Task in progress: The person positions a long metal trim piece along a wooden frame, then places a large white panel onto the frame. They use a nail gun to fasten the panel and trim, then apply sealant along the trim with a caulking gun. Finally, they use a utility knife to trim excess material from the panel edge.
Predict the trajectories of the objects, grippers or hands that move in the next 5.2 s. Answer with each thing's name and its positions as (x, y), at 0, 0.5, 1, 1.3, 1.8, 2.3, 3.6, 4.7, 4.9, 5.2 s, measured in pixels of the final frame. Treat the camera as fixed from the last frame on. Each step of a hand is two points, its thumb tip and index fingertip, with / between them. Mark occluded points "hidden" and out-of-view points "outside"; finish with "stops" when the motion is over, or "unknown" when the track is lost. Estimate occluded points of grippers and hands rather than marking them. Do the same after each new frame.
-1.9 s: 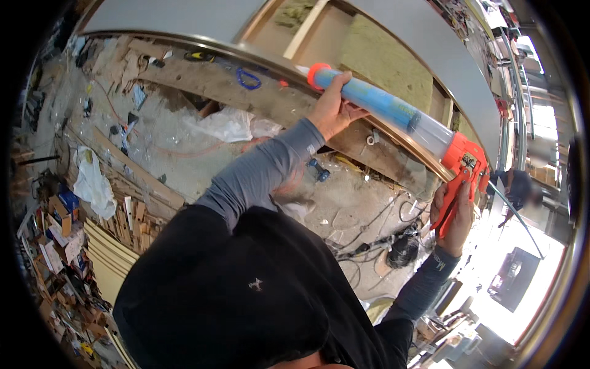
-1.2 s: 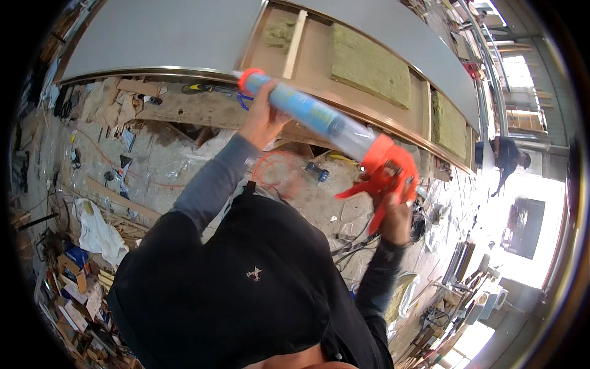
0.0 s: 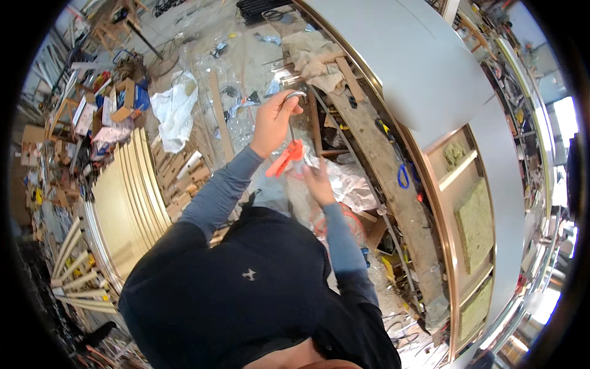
orange caulking gun with clear barrel: (291, 152) (272, 86) (251, 50) (249, 30) hidden hidden hidden hidden hidden hidden
left hand: (294, 99)/(299, 97) (272, 48)/(273, 53) (256, 16)/(253, 19) (253, 8)/(253, 7) (274, 13)/(274, 12) (275, 13)/(275, 12) (437, 196)/(445, 187) (429, 278)/(436, 273) (388, 272)/(394, 265) (312, 274)/(308, 265)
right hand: (302, 169)/(318, 158) (335, 247)/(331, 248) (296, 259)/(294, 261) (310, 268)/(306, 270) (318, 263)/(320, 276) (316, 249)/(319, 261) (305, 282)/(300, 280) (408, 342)/(408, 343) (444, 352)/(449, 356) (447, 349)/(454, 351)

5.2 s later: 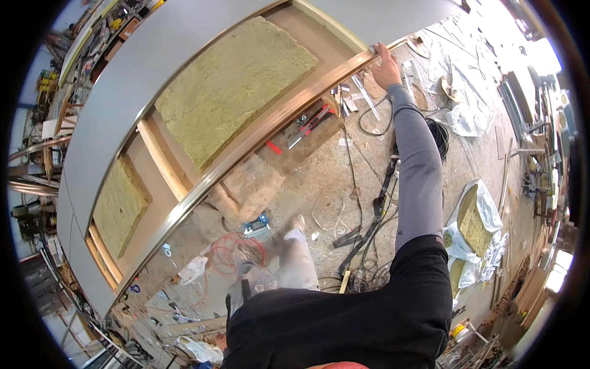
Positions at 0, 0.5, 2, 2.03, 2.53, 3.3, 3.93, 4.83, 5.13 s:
putty knife with black and yellow handle: (123, 297) (123, 297) (123, 297) (123, 297) (123, 297) (123, 297) (142, 312) (116, 278) (109, 283)
left hand: (225, 330)/(219, 332) (220, 302)/(212, 298) (199, 286)/(197, 283) (198, 284)/(196, 281) (230, 302)/(229, 304) (146, 298)/(143, 298) (145, 313)/(141, 313) (128, 301)/(128, 299) (110, 298)/(110, 300)
right hand: (375, 64)/(382, 42) (347, 145)/(336, 118) (294, 185)/(276, 183) (291, 185)/(275, 181) (283, 227)/(260, 219) (270, 254)/(278, 242) (305, 282)/(316, 274) (125, 267)/(120, 256) (118, 273)/(113, 265)

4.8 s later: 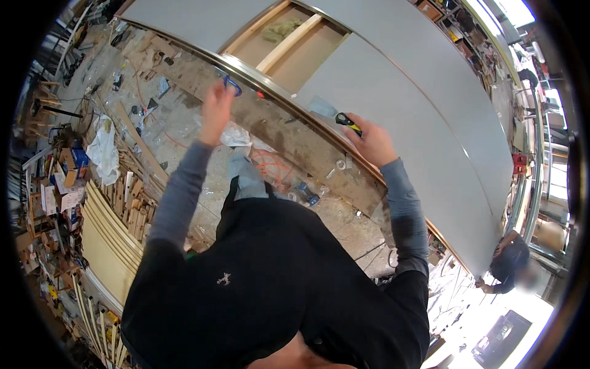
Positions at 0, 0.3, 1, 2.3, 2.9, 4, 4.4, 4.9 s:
putty knife with black and yellow handle: (339, 117) (312, 88) (292, 74) (239, 55) (268, 36) (234, 57) (243, 19) (237, 171)
left hand: (228, 90)/(220, 84) (193, 39)/(183, 36) (188, 24)/(180, 20) (184, 23)/(178, 21) (185, 20)/(179, 19) (187, 21)/(183, 20) (190, 22)/(185, 21) (189, 39)/(189, 33)
right hand: (345, 128)/(348, 113) (328, 107)/(331, 95) (309, 88)/(311, 83) (253, 78)/(256, 64) (279, 62)/(286, 47) (245, 71)/(250, 72) (262, 25)/(271, 32) (242, 181)/(243, 174)

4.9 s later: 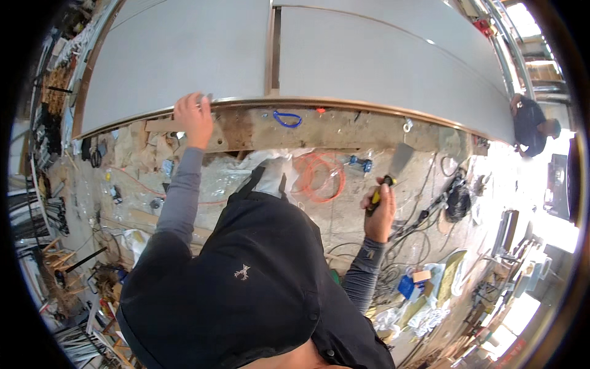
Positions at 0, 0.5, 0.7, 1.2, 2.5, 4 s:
putty knife with black and yellow handle: (388, 180) (286, 123) (259, 81) (258, 57) outside (309, 181)
left hand: (203, 100)/(196, 94) (234, 60)/(232, 54) (257, 70)/(261, 76) (257, 52)/(257, 61) (174, 4)/outside (223, 176)/(225, 169)
right hand: (385, 185)/(377, 180) (282, 140)/(297, 124) (247, 97)/(272, 83) (236, 50)/(261, 65) (163, 25)/(209, 10) (302, 178)/(306, 186)

